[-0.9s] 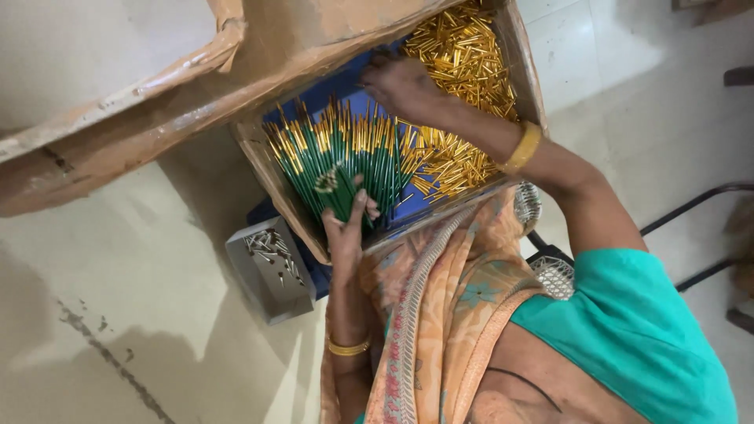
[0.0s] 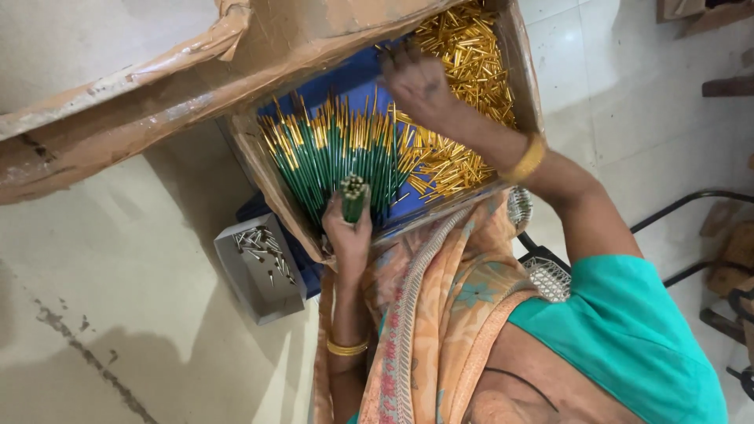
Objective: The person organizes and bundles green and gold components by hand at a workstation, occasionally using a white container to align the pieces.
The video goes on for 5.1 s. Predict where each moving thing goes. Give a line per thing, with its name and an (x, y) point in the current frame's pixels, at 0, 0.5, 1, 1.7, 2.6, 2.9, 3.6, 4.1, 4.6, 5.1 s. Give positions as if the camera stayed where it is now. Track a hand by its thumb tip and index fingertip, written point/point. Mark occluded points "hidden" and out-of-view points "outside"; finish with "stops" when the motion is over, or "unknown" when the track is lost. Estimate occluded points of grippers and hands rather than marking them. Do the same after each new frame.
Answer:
bundle of green brush handles: (352, 200) (333, 187) (343, 182) (322, 189) (344, 199) (323, 187) (365, 191) (322, 184) (334, 181) (341, 177)
left hand: (366, 195)/(365, 192) (369, 186)/(369, 171) (379, 183)/(381, 171) (353, 191)/(353, 179) (359, 199)/(358, 192) (354, 188)/(346, 171) (370, 192)/(368, 184) (357, 184)/(355, 170) (373, 185)/(376, 173) (375, 185)/(383, 174)
right hand: (383, 89)/(387, 84) (394, 101)/(392, 101) (397, 126)/(398, 132) (373, 98)/(372, 90) (383, 74)/(388, 59) (392, 64)/(388, 54) (378, 128)/(383, 133) (389, 73)/(389, 68) (392, 125)/(392, 132) (397, 128)/(396, 134)

